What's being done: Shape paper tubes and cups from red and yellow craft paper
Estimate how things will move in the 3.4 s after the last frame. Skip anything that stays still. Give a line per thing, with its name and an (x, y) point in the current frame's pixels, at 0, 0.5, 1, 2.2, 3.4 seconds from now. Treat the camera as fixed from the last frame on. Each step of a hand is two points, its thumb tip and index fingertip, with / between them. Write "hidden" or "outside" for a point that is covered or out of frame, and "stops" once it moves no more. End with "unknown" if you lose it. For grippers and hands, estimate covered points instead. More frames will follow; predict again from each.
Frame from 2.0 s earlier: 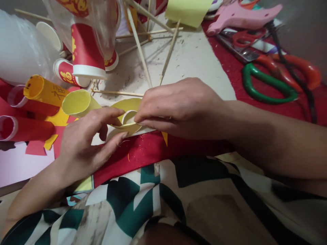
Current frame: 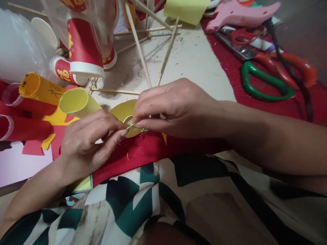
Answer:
left hand: (125, 131)/(126, 134) (122, 130)/(122, 126) (126, 134)/(118, 126) (125, 131)/(128, 136) (125, 134)/(123, 137)
right hand: (133, 121)/(138, 129) (135, 120)/(143, 124) (130, 126)/(132, 129) (131, 129)/(132, 131) (141, 123)/(139, 122)

